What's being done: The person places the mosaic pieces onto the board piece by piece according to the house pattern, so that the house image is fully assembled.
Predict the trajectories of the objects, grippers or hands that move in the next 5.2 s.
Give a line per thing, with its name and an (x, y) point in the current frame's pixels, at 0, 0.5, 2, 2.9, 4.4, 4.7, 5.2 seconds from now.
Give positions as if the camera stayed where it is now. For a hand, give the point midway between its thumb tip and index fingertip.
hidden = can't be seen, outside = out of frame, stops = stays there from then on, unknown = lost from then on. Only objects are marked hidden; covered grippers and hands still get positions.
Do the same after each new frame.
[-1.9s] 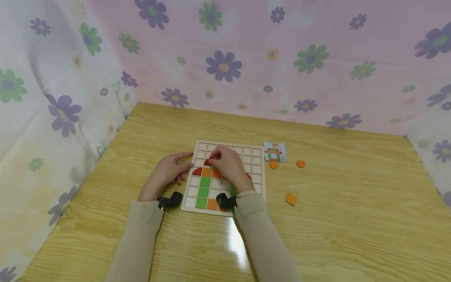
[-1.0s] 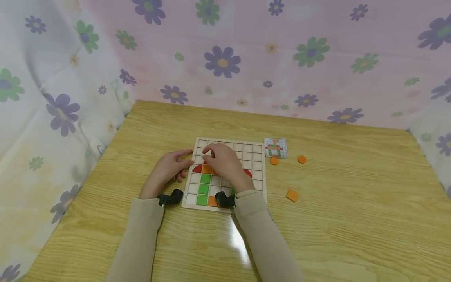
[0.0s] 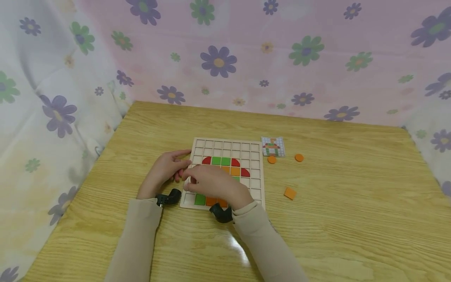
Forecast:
orange square tile: (290, 193) (290, 193) (289, 195) (285, 179) (259, 168) (248, 164) (241, 160)
right hand: (187, 186) (209, 187) (291, 188) (286, 182) (261, 170) (251, 165) (244, 160)

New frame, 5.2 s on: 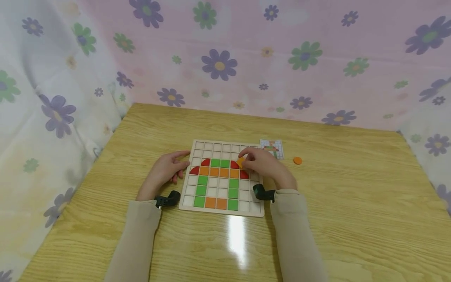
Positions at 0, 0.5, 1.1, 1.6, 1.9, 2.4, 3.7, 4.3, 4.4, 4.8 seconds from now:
orange square tile: (240, 162) (233, 157) (229, 155) stops
right hand: (244, 162) (237, 154) (232, 154) (230, 155) (230, 156) (239, 155) (272, 160) (274, 164) (274, 165) (270, 165)

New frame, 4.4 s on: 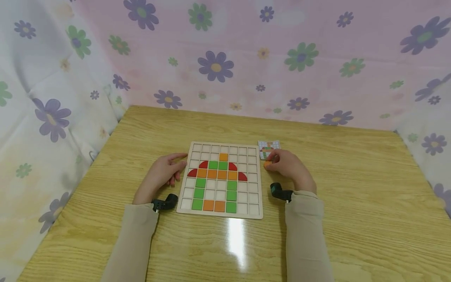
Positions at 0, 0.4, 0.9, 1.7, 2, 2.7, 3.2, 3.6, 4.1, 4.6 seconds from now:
orange round tile: (267, 164) (263, 166) (258, 163) (242, 152) (237, 149) (228, 149) stops
right hand: (272, 166) (268, 166) (260, 159) (244, 153) (239, 151) (230, 149) (228, 149) (227, 148) (233, 150) (245, 158)

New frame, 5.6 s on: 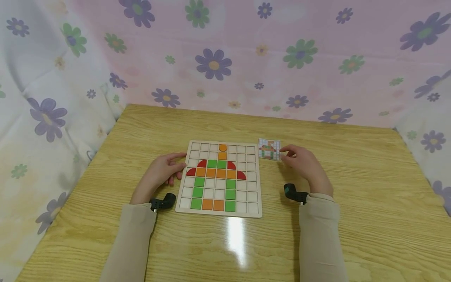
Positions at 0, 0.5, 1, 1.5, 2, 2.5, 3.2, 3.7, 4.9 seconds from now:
orange round tile: (294, 159) (295, 158) (295, 159) (295, 160) (295, 159) (282, 149) (255, 149) (243, 147) hidden
right hand: (286, 155) (298, 157) (298, 160) (297, 160) (296, 159) (283, 148) (258, 149) (246, 147) unknown

